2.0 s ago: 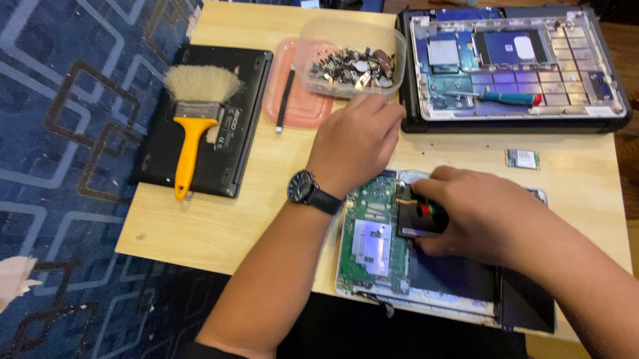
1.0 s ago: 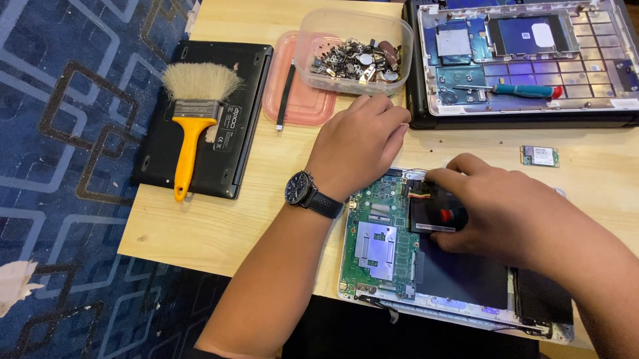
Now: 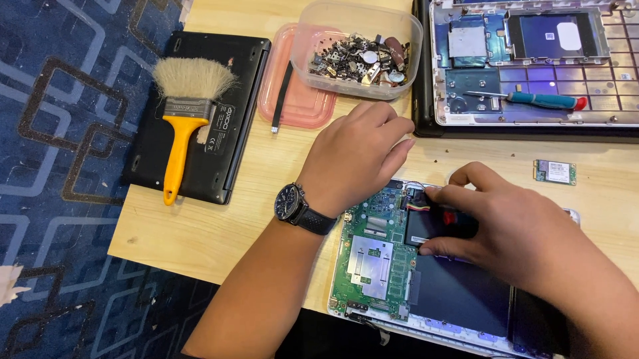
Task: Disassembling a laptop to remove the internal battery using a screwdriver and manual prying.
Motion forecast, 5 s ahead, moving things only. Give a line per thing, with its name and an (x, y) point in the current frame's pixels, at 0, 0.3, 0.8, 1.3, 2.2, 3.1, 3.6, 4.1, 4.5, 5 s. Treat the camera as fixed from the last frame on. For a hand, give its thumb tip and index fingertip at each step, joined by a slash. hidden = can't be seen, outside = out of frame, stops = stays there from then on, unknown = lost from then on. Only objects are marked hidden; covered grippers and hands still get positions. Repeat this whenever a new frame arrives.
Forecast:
black laptop battery: (484, 242) (484, 242) (489, 239) (489, 239) (489, 239) (505, 243) (495, 237) (486, 232) (484, 236) (486, 239)
teal screwdriver with red cap: (453, 218) (464, 229) (568, 204) (528, 222) (614, 212) (636, 355) (572, 310) (474, 233) (467, 236) (462, 235)
left hand: (406, 142)/(406, 132) (407, 162)/(415, 159) (428, 179)/(419, 180) (428, 178)/(432, 176) (426, 180)/(446, 178) (454, 260)/(477, 215) (403, 233)/(413, 187) (398, 229)/(405, 181) stops
right hand: (429, 252)/(431, 195) (433, 253)/(427, 195) (525, 192)/(515, 176) (523, 218)/(477, 193) (563, 186)/(555, 164) (568, 347)/(570, 292) (523, 294)/(525, 250) (439, 257)/(431, 191) (441, 258)/(427, 207) (440, 262)/(426, 208)

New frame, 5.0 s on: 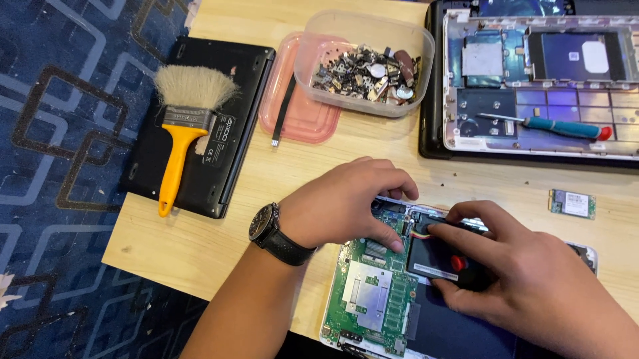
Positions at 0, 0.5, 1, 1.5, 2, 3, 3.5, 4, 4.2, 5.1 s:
teal screwdriver with red cap: (465, 264) (468, 274) (532, 339) (508, 347) (441, 251) (462, 261) (569, 327) outside outside (636, 354)
opened white laptop with green motherboard: (453, 292) (453, 292) (453, 292) (453, 292) (457, 294) (454, 288) (456, 291) (457, 298) (455, 297) (461, 305)
left hand: (398, 254)/(410, 202) (402, 257)/(415, 208) (435, 271)/(423, 212) (411, 222)/(411, 213) (403, 206)/(411, 200) (397, 209)/(408, 200) (401, 219)/(415, 204) (407, 228)/(418, 209) (439, 233)/(418, 215) outside
right hand: (440, 292)/(428, 233) (442, 280)/(425, 226) (510, 333)/(479, 276) (490, 311)/(474, 283) (416, 255)/(408, 240) (453, 250)/(415, 226) unknown

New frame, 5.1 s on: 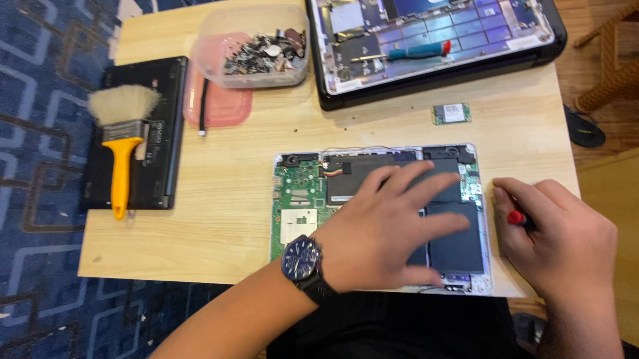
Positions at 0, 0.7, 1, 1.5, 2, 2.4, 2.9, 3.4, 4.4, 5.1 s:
teal screwdriver with red cap: (520, 218) (532, 237) (536, 246) (525, 223) (540, 208) (539, 208) (540, 208) (541, 207) (411, 171) (400, 198)
left hand: (437, 285)/(462, 224) (413, 299)/(456, 236) (412, 297)/(458, 238) (427, 319)/(456, 243) (284, 136)/(279, 132) (293, 128)/(284, 136) (297, 130)/(292, 130) (289, 116)/(284, 121) (365, 130)/(363, 124) (335, 104)/(332, 101)
right hand: (502, 190)/(498, 183) (497, 208)/(495, 196) (491, 230)/(496, 200) (476, 232)/(487, 189) (477, 229)/(510, 177) (479, 226)/(512, 177) (481, 225)/(513, 177) (479, 227)/(511, 175) (378, 140)/(376, 127) (387, 189)/(363, 174)

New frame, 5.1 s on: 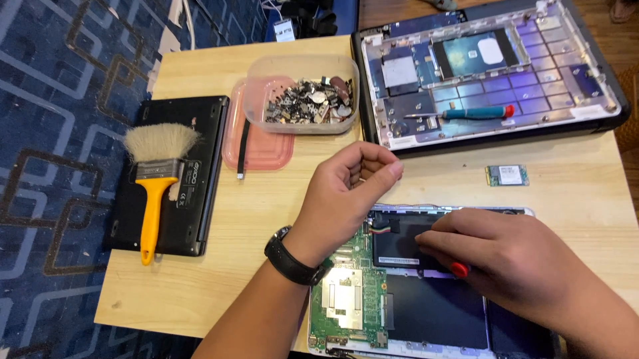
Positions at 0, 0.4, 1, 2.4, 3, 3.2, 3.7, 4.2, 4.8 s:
teal screwdriver with red cap: (462, 270) (459, 275) (458, 288) (491, 269) (454, 238) (449, 240) stops
left hand: (398, 169)/(394, 165) (387, 162)/(385, 157) (383, 163)/(384, 160) (385, 167)/(385, 165) (396, 277)/(423, 210) (397, 281)/(424, 206) (400, 285)/(428, 207) (408, 280)/(426, 206) (410, 282)/(427, 204)
right hand: (445, 257)/(418, 239) (445, 270)/(415, 262) (437, 284)/(412, 278) (458, 273)/(431, 256) (477, 218)/(454, 232) (469, 217)/(447, 234) (472, 209)/(450, 231) (471, 205)/(449, 230) (466, 205)/(445, 232)

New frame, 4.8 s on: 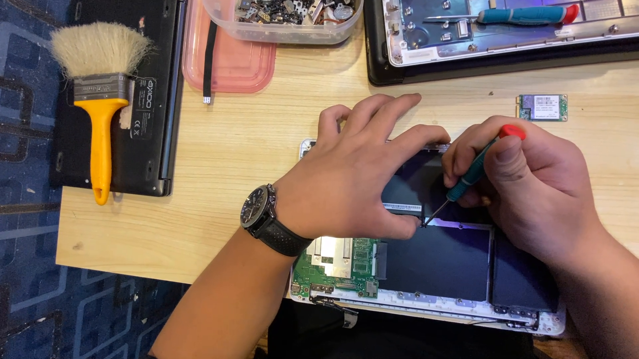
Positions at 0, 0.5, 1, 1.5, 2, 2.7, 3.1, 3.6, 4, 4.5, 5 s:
teal screwdriver with red cap: (468, 181) (502, 171) (482, 188) (477, 188) (475, 199) (474, 199) (471, 201) (469, 200) (468, 201) (476, 197) (474, 196)
left hand: (409, 230)/(441, 138) (408, 225)/(437, 140) (415, 217)/(435, 139) (406, 237)/(439, 142) (412, 238)/(435, 138) (409, 234)/(436, 141) (409, 233)/(436, 140) (408, 234)/(438, 138) (405, 238)/(438, 139) stops
right hand: (502, 138)/(462, 174) (544, 139)/(495, 165) (512, 177)/(471, 187) (524, 170)/(475, 182) (518, 194)/(468, 194) (509, 197)/(465, 196) (506, 200)/(464, 198) (502, 199)/(461, 199) (502, 198)/(463, 198) (518, 190)/(467, 191) (516, 189)/(467, 191)

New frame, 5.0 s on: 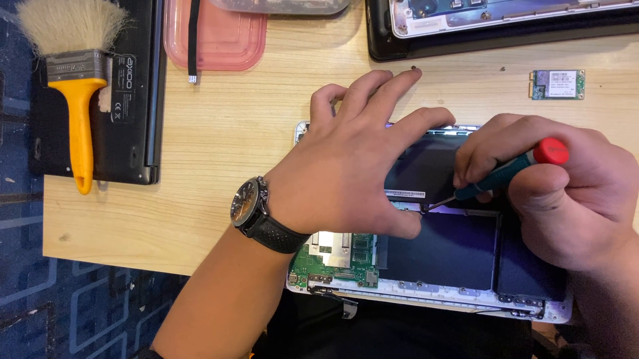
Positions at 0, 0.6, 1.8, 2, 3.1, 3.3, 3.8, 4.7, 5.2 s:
teal screwdriver with red cap: (487, 182) (488, 183) (491, 180) (489, 179) (488, 199) (479, 217) (476, 231) (537, 232) (535, 228)
left hand: (410, 231)/(444, 121) (414, 225)/(445, 121) (417, 220)/(446, 120) (417, 220)/(447, 120) (415, 217)/(447, 122) (411, 218)/(447, 123) stops
right hand: (539, 176)/(477, 176) (538, 181)/(477, 177) (542, 171)/(481, 173) (534, 172)/(479, 174) (518, 217)/(469, 197) (462, 244)/(454, 217) (450, 248)/(448, 231) (529, 246)/(538, 225) (523, 239)/(539, 221)

